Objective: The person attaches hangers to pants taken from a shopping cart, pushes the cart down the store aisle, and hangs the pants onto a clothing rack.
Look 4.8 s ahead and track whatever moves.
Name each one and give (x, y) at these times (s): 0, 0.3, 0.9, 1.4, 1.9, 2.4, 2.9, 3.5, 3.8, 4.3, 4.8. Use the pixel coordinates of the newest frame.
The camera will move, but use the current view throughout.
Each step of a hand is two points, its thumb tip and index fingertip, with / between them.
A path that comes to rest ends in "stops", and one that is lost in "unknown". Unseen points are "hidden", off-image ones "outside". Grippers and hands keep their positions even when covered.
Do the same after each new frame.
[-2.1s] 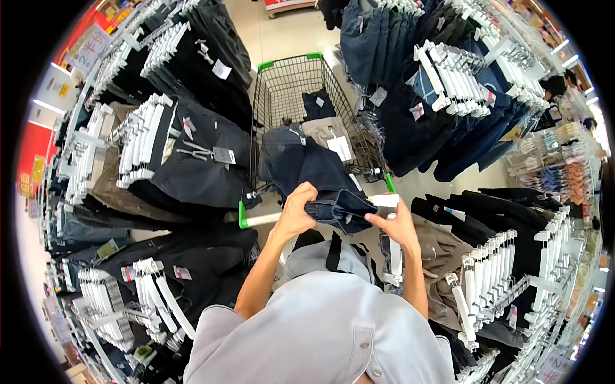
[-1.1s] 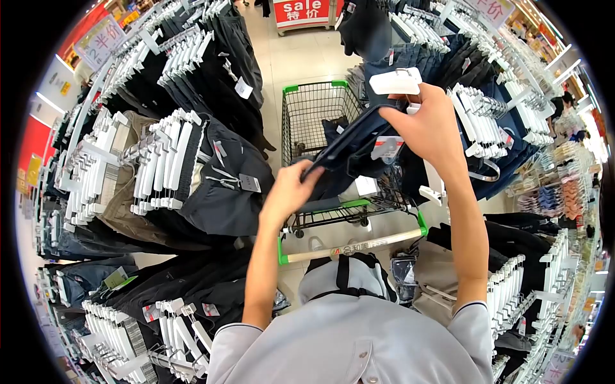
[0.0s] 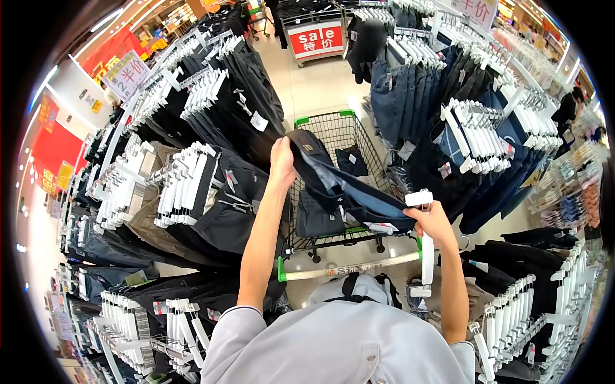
dark blue denim shorts: (348, 190) (358, 192) (335, 214) (342, 222) (354, 229) (335, 211) (348, 198) (350, 205) (361, 205) (368, 222) (375, 219)
white clip hanger: (427, 248) (436, 252) (388, 202) (377, 193) (376, 183) (372, 157) (359, 131) (351, 165) (356, 166) (360, 190) (363, 192)
left hand: (288, 135)/(298, 133) (303, 147)/(303, 141) (329, 163)/(328, 159) (340, 170)/(339, 163) (359, 176)/(362, 152) (338, 153)/(330, 150) (314, 137)/(308, 136) (278, 163)/(283, 162) (284, 157)/(268, 146) (376, 189)/(382, 175) (376, 192)/(382, 177)
right hand: (406, 211)/(410, 211) (427, 210)/(430, 213) (388, 187)/(390, 183) (364, 174)/(375, 171) (357, 170)/(362, 165) (359, 238)/(373, 216) (395, 200)/(395, 192) (409, 184)/(408, 168) (393, 172)/(395, 176) (380, 196)/(384, 179) (407, 196)/(409, 192)

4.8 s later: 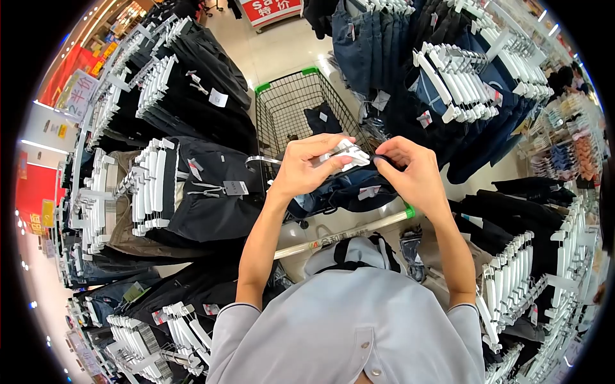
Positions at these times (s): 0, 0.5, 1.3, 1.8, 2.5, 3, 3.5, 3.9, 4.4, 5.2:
dark blue denim shorts: (346, 192) (341, 192) (355, 205) (346, 176) (407, 104) (479, 130) (514, 151) (497, 188) (478, 191) (445, 161)
white clip hanger: (327, 161) (319, 163) (326, 184) (354, 108) (490, 8) hidden (590, 118) (539, 172) (500, 168) (456, 128)
white clip hanger: (432, 82) (432, 82) (432, 82) (432, 82) (432, 82) (432, 82) (432, 82) (444, 79) (426, 74) (352, 66)
left hand: (343, 159)/(348, 141) (338, 158)/(342, 141) (382, 179)/(359, 145) (220, 122)/(195, 76) outside unknown
right hand: (381, 160)/(382, 155) (376, 160)/(377, 155) (365, 183)/(368, 163) (419, 137)/(435, 121) (557, 84)/(560, 62) (581, 107)/(583, 118) (600, 168)/(601, 166) (547, 211)/(547, 216) (517, 199)/(520, 204) (471, 147)/(476, 150)

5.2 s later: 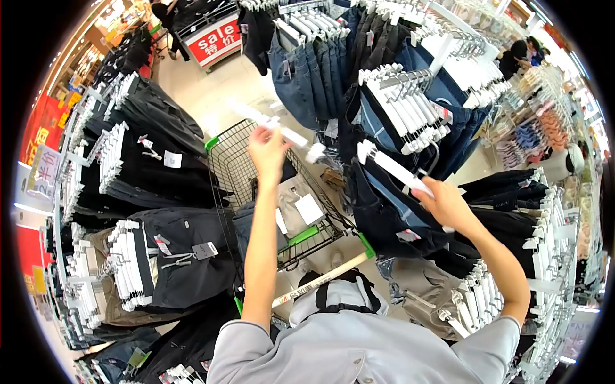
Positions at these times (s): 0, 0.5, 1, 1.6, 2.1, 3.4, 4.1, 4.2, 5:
dark blue denim shorts: (392, 206) (358, 151) (358, 155) (357, 144) stops
white clip hanger: (399, 173) (373, 106) (374, 106) (379, 110) stops
white clip hanger: (279, 130) (210, 246) (207, 263) (241, 244) (237, 245) (245, 243) (257, 238) (255, 233) (294, 218)
left hand: (278, 128)/(271, 125) (209, 248)/(209, 245) (210, 267)/(209, 263) (243, 248)/(239, 243) (238, 248)/(234, 241) (248, 241)/(244, 238) (258, 239)/(254, 235) (260, 236)/(255, 228) (272, 195)/(276, 195)
right hand: (416, 192)/(423, 191) (375, 114)/(385, 120) (377, 121)/(389, 113) (343, 170)/(341, 162) (352, 184)/(351, 181) (371, 181)/(365, 170) (332, 191)/(330, 184) (311, 204)/(311, 192) (295, 236)/(300, 236)

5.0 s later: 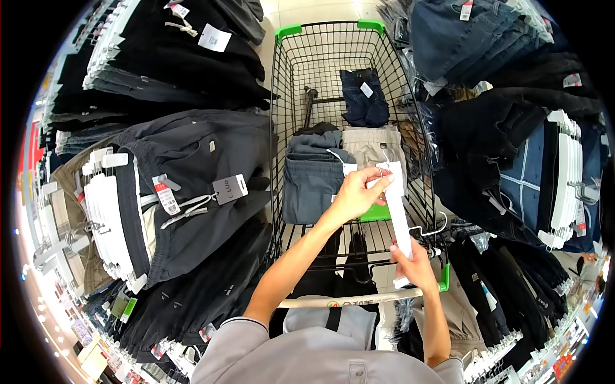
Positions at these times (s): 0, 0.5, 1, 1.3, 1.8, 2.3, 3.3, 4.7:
white clip hanger: (398, 221) (418, 249) (417, 306) (413, 299) (430, 312) (484, 356) outside (503, 379)
dark blue denim shorts with gold logo: (364, 97) (364, 97) (364, 99) (365, 100) (371, 71) outside outside (480, 353)
left hand: (392, 181)/(391, 176) (418, 179)/(418, 178) (350, 96)/(338, 93) (356, 86)/(348, 88) (353, 72)/(363, 61) outside outside outside
right hand: (391, 249)/(393, 244) (425, 210)/(424, 194) (425, 285)/(428, 276) (420, 280)/(422, 271) (444, 287)/(440, 279) (471, 355)/(493, 329) outside (529, 372)/(536, 363)

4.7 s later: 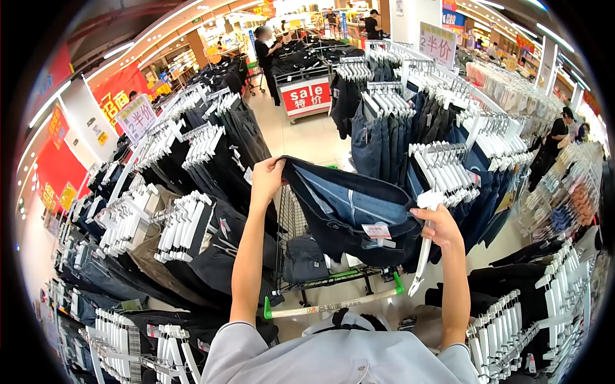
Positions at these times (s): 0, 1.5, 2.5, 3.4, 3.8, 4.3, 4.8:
white clip hanger: (426, 245) (377, 195) (357, 188) (356, 183) (348, 185) (322, 184) (317, 200)
dark blue denim shorts with gold logo: (354, 213) (335, 220) (350, 233) (342, 228) (330, 229) (325, 234) (323, 241)
left hand: (284, 160)/(286, 162) (312, 174)/(312, 166) (333, 178)/(331, 175) (316, 173)/(314, 169) (295, 176)/(293, 169) (259, 188)/(260, 181) (259, 204)/(267, 201)
right hand: (415, 209)/(421, 206) (366, 167)/(366, 170) (349, 177)/(356, 176) (372, 227)/(381, 234) (369, 218)/(371, 211) (375, 216)/(375, 197) (372, 216)/(375, 209)

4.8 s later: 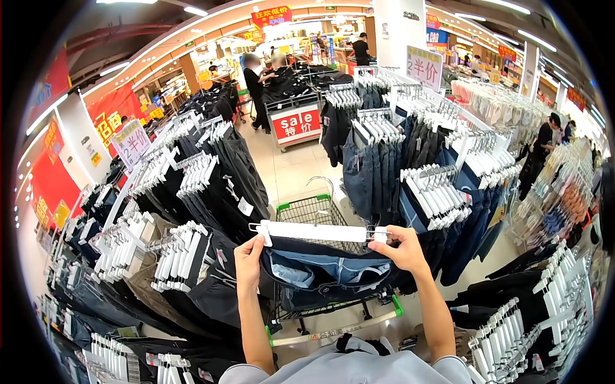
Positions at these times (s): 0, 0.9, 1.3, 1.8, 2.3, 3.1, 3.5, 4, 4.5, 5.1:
white clip hanger: (317, 232) (308, 252) (312, 269) (316, 275) (316, 275) (324, 272) (329, 269) (344, 249) (423, 166) (445, 158)
dark blue denim shorts with gold logo: (325, 271) (327, 284) (328, 300) (333, 301) (339, 295) (344, 293) (349, 301) (364, 295) (409, 223) (430, 218)
left hand: (259, 237)/(267, 234) (315, 251)/(307, 239) (346, 269)/(348, 254) (343, 267)/(346, 255) (346, 265)/(347, 257) (353, 267)/(353, 256) (374, 276)/(372, 260) (388, 263)/(379, 237) (329, 263)/(323, 243) (383, 216)/(384, 215)
right hand: (371, 245)/(373, 238) (339, 256)/(343, 253) (343, 272)/(344, 262) (354, 281)/(361, 269) (370, 270)/(370, 264) (371, 268)/(371, 261) (363, 278)/(365, 260) (375, 261)/(372, 250) (453, 189)/(458, 186) (471, 181)/(476, 179)

